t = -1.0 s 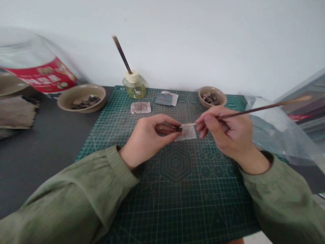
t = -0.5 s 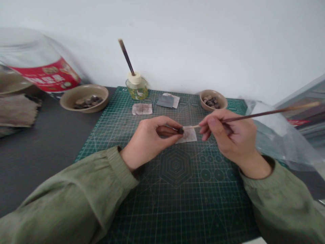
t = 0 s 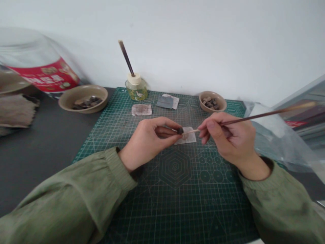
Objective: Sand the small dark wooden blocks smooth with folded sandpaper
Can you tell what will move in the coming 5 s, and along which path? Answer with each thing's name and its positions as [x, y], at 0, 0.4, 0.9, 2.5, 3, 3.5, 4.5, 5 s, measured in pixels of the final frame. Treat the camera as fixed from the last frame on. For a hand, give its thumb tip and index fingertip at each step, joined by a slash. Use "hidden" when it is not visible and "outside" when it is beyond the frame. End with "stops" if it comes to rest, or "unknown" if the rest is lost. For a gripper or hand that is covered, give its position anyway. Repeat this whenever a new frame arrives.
small dark wooden block: [180, 131] [180, 130] [180, 131] [182, 130] [182, 130] [182, 130] [185, 146] hidden
thin brown-handled brush: [250, 118] [256, 119] [256, 119] [136, 45] [124, 38] [127, 51] [125, 58] [125, 58]
small crumpled brown cloth: hidden hidden hidden hidden hidden hidden [228, 135] [185, 139]
left hand: [184, 137]/[181, 130] [185, 137]/[181, 130] [185, 138]/[181, 130] [183, 135]/[184, 127] [184, 136]/[184, 127] [184, 135]/[184, 126] [188, 151]/[183, 143] [190, 150]/[183, 143]
right hand: [206, 123]/[201, 133] [210, 120]/[203, 128] [210, 119]/[202, 129] [127, 62]/[132, 59] [122, 44]/[127, 51] [125, 48]/[128, 55] [230, 144]/[228, 140] [199, 147]/[189, 145]

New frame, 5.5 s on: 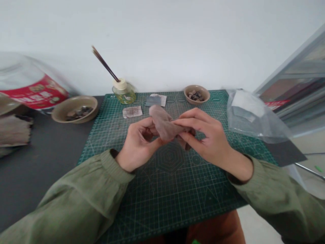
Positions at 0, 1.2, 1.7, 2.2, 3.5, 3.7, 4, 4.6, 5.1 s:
small dark wooden block: hidden hidden [162, 121] [162, 126] [169, 132] [166, 131] [170, 130] [167, 125] [165, 121]
small crumpled brown cloth: [166, 125] [174, 114] [173, 129] [172, 134] [177, 127] [175, 123] [180, 121] [168, 122] [179, 115]
left hand: [176, 139]/[171, 132] [171, 136]/[166, 128] [164, 129]/[160, 121] [166, 132]/[160, 125] [172, 138]/[169, 134] [171, 138]/[167, 135] [171, 137]/[167, 132] [172, 135]/[166, 130] [166, 129]/[162, 120]
right hand: [184, 131]/[173, 127] [185, 125]/[176, 122] [179, 133]/[176, 130] [180, 133]/[174, 130] [189, 127]/[178, 127] [188, 128]/[178, 125] [191, 127]/[178, 125] [183, 126]/[177, 118] [187, 121]/[186, 114]

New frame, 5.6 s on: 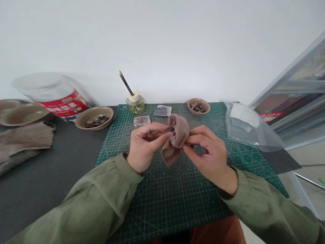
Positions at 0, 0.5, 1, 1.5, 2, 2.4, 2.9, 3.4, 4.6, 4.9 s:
small dark wooden block: [171, 129] [172, 133] [174, 133] [175, 135] [176, 137] stops
small crumpled brown cloth: [177, 136] [181, 124] [184, 131] [179, 131] [183, 136] [177, 130] [185, 136] [181, 138] [189, 133] [184, 137]
left hand: [173, 137]/[168, 130] [174, 140]/[170, 132] [174, 140]/[171, 131] [178, 143]/[174, 138] [178, 143]/[173, 139] [180, 146]/[175, 140] [178, 143]/[172, 138] [178, 144]/[173, 140] [179, 147]/[179, 140] [179, 145]/[177, 142]
right hand: [183, 145]/[180, 148] [191, 132]/[187, 130] [192, 138]/[190, 138] [189, 138]/[185, 138] [189, 140]/[185, 141] [191, 139]/[184, 139] [193, 140]/[188, 141] [191, 139]/[183, 141] [200, 134]/[194, 134] [195, 139]/[187, 140]

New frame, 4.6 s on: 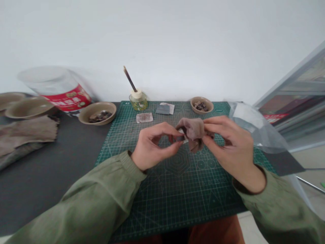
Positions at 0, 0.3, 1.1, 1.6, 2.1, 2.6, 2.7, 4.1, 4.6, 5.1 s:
small dark wooden block: [180, 138] [179, 137] [181, 138] [183, 140] [182, 140] [184, 135] [183, 136] [178, 131] [176, 134] [177, 132]
small crumpled brown cloth: [192, 131] [188, 135] [189, 136] [190, 133] [188, 131] [194, 137] [191, 138] [180, 145] [186, 136] [178, 148]
left hand: [182, 144]/[182, 137] [181, 143]/[181, 140] [183, 144]/[183, 140] [183, 146]/[185, 141] [184, 146]/[184, 141] [184, 142]/[186, 133] [185, 143]/[185, 134] [178, 138]/[175, 129] [181, 142]/[180, 133] [179, 138]/[174, 132]
right hand: [204, 132]/[198, 132] [198, 137]/[190, 138] [202, 139]/[194, 140] [201, 138]/[192, 138] [202, 134]/[192, 135] [203, 138]/[200, 132] [201, 139]/[198, 133] [189, 146]/[186, 146] [195, 139]/[192, 135] [186, 147]/[184, 144]

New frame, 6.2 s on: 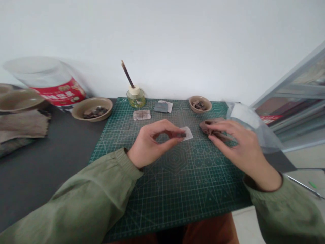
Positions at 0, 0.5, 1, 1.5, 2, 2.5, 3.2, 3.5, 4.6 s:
small dark wooden block: [182, 135] [186, 139] stops
left hand: [182, 142]/[184, 134] [188, 142]/[189, 144] [188, 141]/[188, 145] [188, 141]/[187, 138] [187, 145]/[184, 136] [186, 145]/[185, 136] stops
right hand: [210, 137]/[207, 129] [185, 145]/[184, 136] [186, 146]/[190, 139] [184, 145]/[187, 136] [187, 145]/[186, 136] stops

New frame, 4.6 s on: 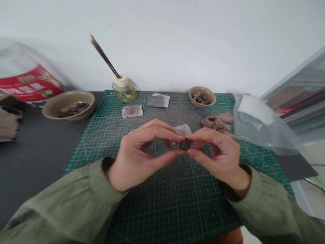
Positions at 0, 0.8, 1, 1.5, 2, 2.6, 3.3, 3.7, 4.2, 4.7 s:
small dark wooden block: [185, 144] [183, 145] [183, 142] [181, 142] [180, 141] [183, 139] [181, 141] [182, 142] [181, 141] [189, 127]
left hand: [183, 153]/[185, 143] [181, 152]/[183, 144] [178, 150]/[184, 142] [177, 145]/[184, 136] [177, 145]/[182, 137] [183, 147]/[181, 135] [180, 143]/[180, 139] [180, 145]/[180, 141] [181, 144]/[180, 142] [178, 142]/[179, 134]
right hand: [185, 154]/[186, 141] [185, 152]/[186, 139] [185, 151]/[188, 141] [180, 148]/[182, 140] [179, 149]/[176, 139] [183, 144]/[181, 136] [183, 148]/[180, 138] [183, 147]/[185, 141] [182, 148]/[180, 137] [192, 131]/[192, 127]

